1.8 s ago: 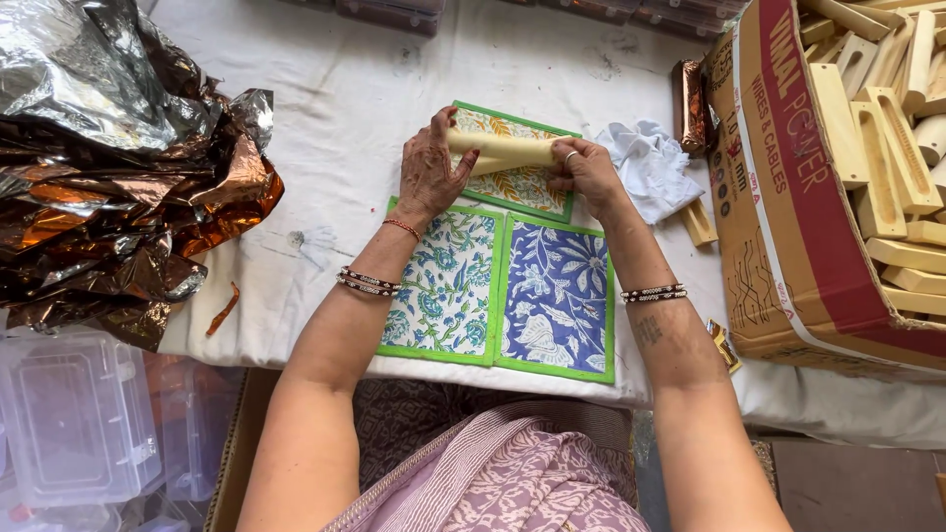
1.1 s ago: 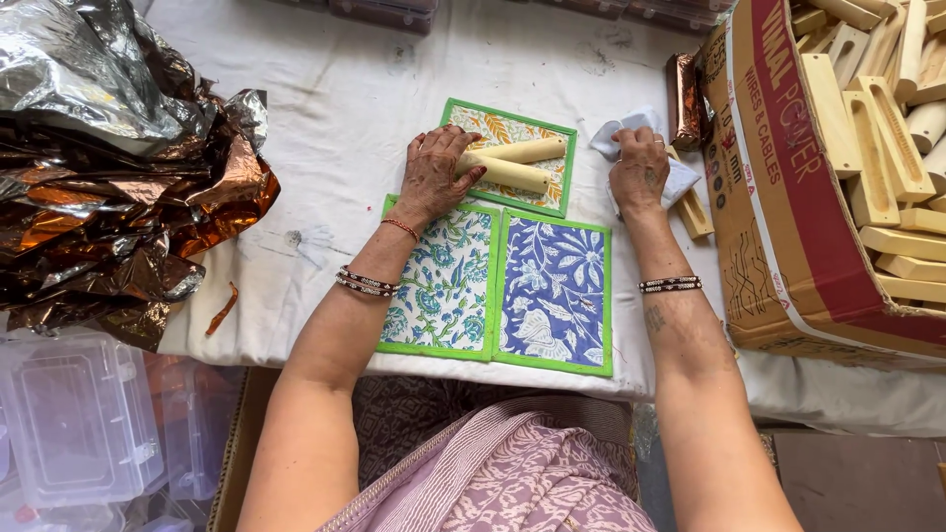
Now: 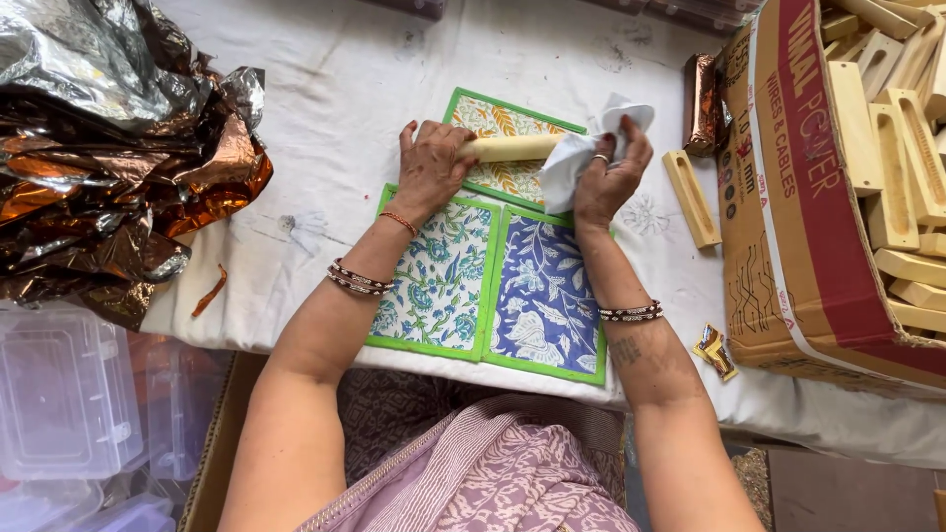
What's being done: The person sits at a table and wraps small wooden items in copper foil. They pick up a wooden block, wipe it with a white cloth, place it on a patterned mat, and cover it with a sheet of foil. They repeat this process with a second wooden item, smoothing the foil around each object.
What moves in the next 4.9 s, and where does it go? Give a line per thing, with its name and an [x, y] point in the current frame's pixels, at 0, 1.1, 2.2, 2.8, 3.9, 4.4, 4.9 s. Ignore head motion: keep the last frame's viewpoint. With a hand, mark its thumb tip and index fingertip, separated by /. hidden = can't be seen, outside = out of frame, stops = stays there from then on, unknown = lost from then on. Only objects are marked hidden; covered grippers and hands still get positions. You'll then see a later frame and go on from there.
white wiping cloth: [584, 155] [512, 152] [532, 154] [525, 177] [550, 163] [536, 162] [564, 154]
grooved wooden block: [510, 148] [526, 122] [539, 146] [479, 136] [524, 177] [548, 175] [519, 171]
left hand: [476, 158]/[472, 143] [492, 158]/[495, 157] [510, 180]/[513, 150] [448, 110]/[436, 107] [515, 181]/[517, 151] [504, 175]/[507, 121] [491, 159]/[493, 148]
right hand: [603, 133]/[616, 116] [526, 165]/[520, 134] [521, 162]/[541, 151] [508, 173]/[524, 151] [548, 141]/[560, 150] [508, 165]/[523, 135] [575, 140]/[578, 136]

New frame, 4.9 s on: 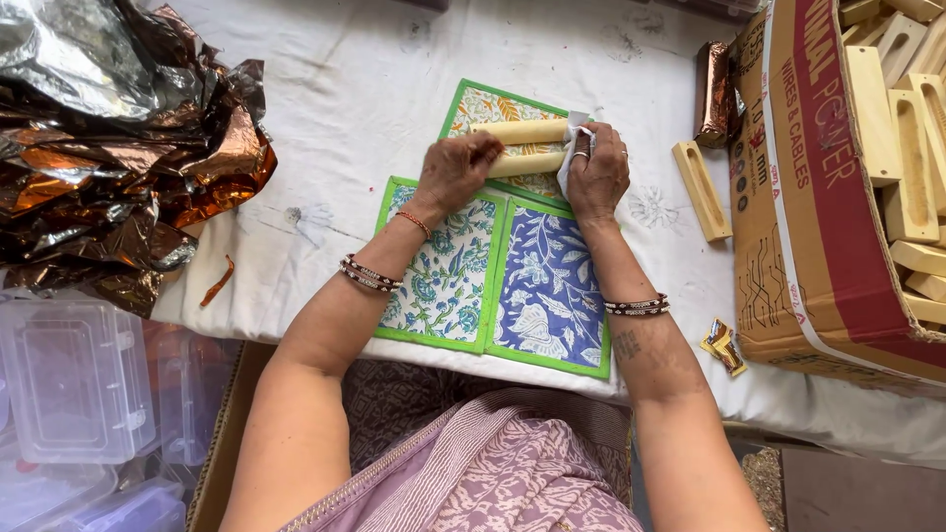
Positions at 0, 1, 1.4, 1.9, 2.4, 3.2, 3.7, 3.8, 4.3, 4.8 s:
white wiping cloth: [572, 148] [558, 144] [562, 142] [582, 141] [576, 145] [555, 151] [534, 149] [525, 160] [601, 151] [548, 151]
grooved wooden block: [525, 164] [516, 167] [517, 164] [478, 105] [479, 119] stops
grooved wooden block: [522, 132] [526, 148] [531, 144] [527, 148] [525, 151] [526, 167] [555, 147] [547, 155] [555, 128] [571, 142]
left hand: [497, 153]/[500, 142] [521, 173]/[507, 148] [509, 180]/[498, 152] [477, 142]/[469, 103] [506, 175]/[493, 149] [513, 181]/[511, 168] [515, 164]/[506, 169] [511, 161]/[507, 166] [512, 144]/[512, 155] [527, 171]/[528, 151]
right hand: [583, 134]/[587, 130] [552, 142]/[564, 128] [558, 142]/[569, 128] [580, 135]/[590, 125] [567, 142]/[580, 131] [543, 152]/[551, 146] [530, 155]/[537, 136] [509, 162]/[513, 146] [632, 124]/[621, 130] [539, 158]/[572, 141]

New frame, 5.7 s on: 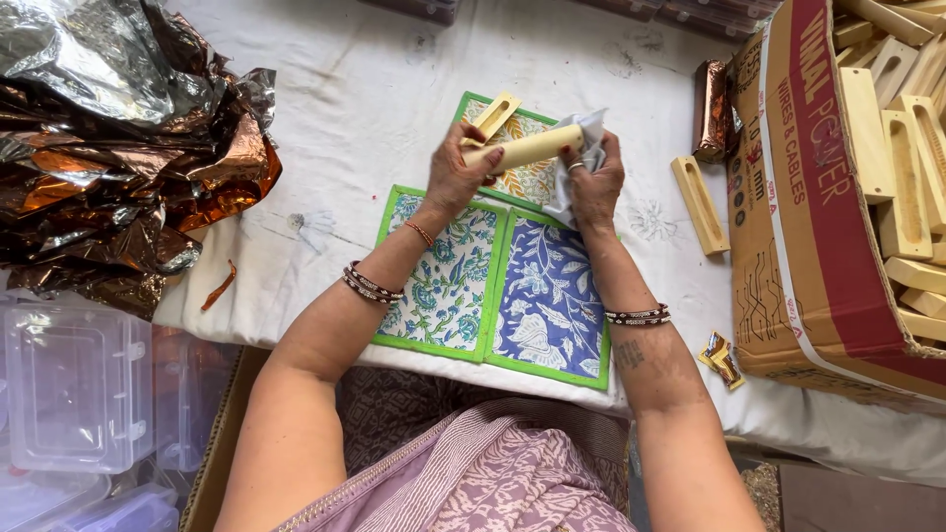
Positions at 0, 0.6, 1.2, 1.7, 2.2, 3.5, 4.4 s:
white wiping cloth: [582, 155] [533, 171] [597, 148] [562, 164] [588, 129] [653, 168] [653, 168]
grooved wooden block: [488, 123] [488, 123] [488, 123] [488, 123] [488, 123] [488, 123] [523, 180]
grooved wooden block: [525, 149] [542, 170] [534, 171] [521, 179] [532, 162] [516, 127] [561, 123]
left hand: [501, 149]/[488, 137] [516, 187]/[516, 165] [506, 183]/[522, 155] [522, 196]/[500, 121] [509, 166]/[506, 177] [497, 148]/[490, 143] [488, 165]/[496, 123]
right hand: [563, 144]/[581, 136] [501, 186]/[505, 155] [598, 137]/[608, 128] [531, 168]/[537, 162] [574, 145]/[593, 129] [556, 159]/[580, 117] [590, 145]/[586, 141]

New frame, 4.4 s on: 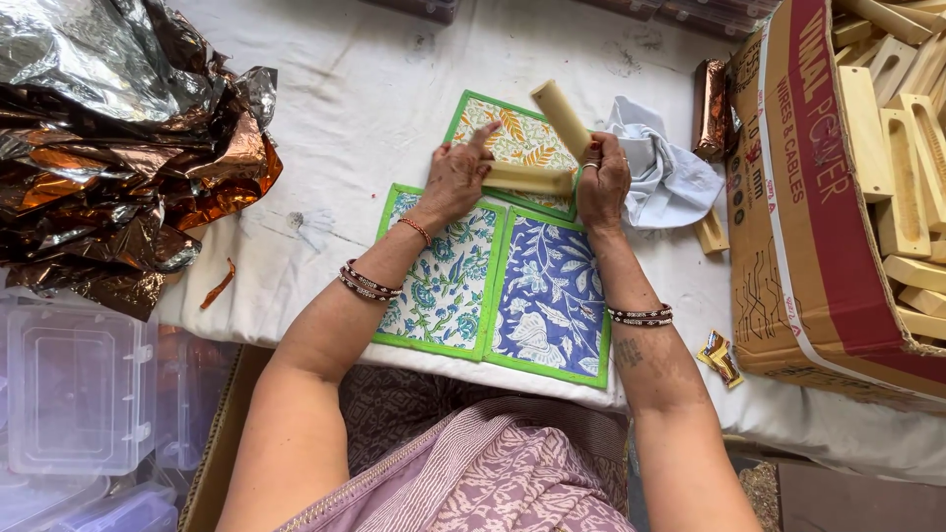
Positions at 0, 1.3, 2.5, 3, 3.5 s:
grooved wooden block: [525, 179] [517, 169] stops
grooved wooden block: [563, 121] [517, 160] stops
left hand: [490, 163]/[498, 121] [506, 173]/[513, 140] stops
right hand: [592, 144]/[588, 139] [528, 180]/[528, 150] [536, 170]/[527, 141] [537, 157]/[553, 116] [523, 173]/[525, 143]

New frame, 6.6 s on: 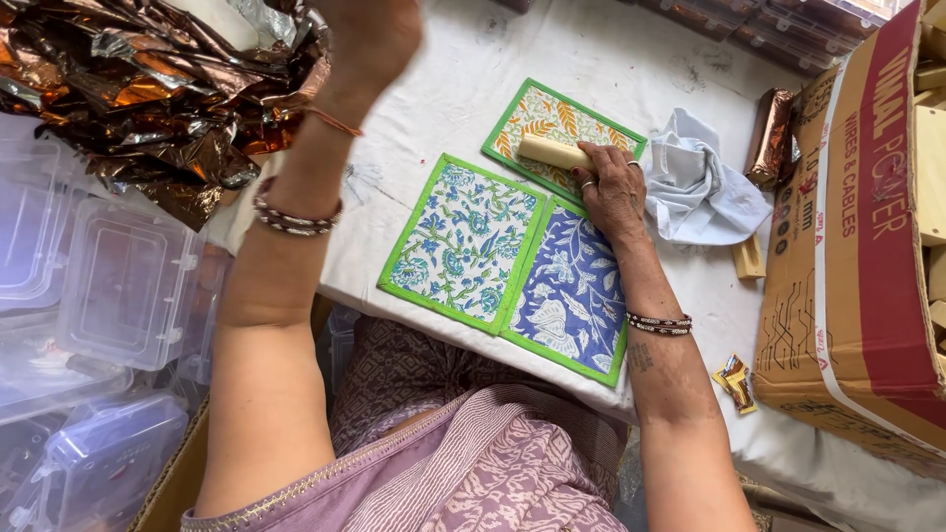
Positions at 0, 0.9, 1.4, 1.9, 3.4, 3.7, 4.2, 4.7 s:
grooved wooden block: [562, 158] [601, 131] [625, 152] [639, 126] [625, 121] [617, 111] [599, 126] [601, 127]
grooved wooden block: [562, 151] [606, 127] [627, 148] [643, 122] [629, 117] [620, 107] [603, 122] [604, 123]
copper and silver foil sheet: hidden [527, 96] [568, 98] [566, 121] [573, 107] [585, 101] stops
right hand: [575, 171]/[582, 144] [617, 156]/[634, 136] [620, 161]/[635, 137] [643, 150]/[659, 133] [631, 148]/[652, 132] [627, 143]/[648, 118] [614, 155]/[631, 128] [614, 154]/[631, 127]

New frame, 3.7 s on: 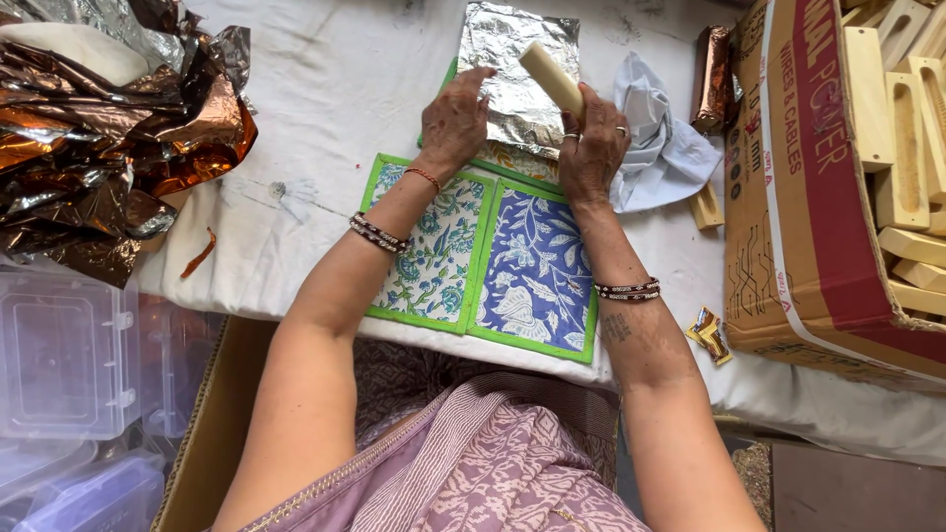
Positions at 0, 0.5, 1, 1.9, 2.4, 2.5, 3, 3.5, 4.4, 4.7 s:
grooved wooden block: [551, 83] [537, 100] [538, 101] [522, 135] [519, 135] hidden hidden hidden hidden hidden
grooved wooden block: [554, 78] [540, 96] [541, 97] [521, 129] [519, 130] hidden hidden hidden hidden hidden
left hand: [482, 98]/[490, 74] [506, 153]/[506, 140] [512, 154]/[511, 138] [509, 142]/[505, 135] [499, 122]/[496, 122] [496, 120]/[496, 120] [517, 157]/[518, 128] [512, 149]/[515, 121] [492, 146]/[508, 118] [498, 143]/[503, 121]
right hand: [567, 114]/[583, 86] [556, 128]/[568, 98] [556, 127]/[568, 97] [531, 145]/[532, 121] [539, 143]/[536, 126] [542, 136]/[535, 128] [541, 131]/[536, 128] [592, 114]/[595, 103] [537, 135]/[534, 128] [542, 130]/[543, 129]

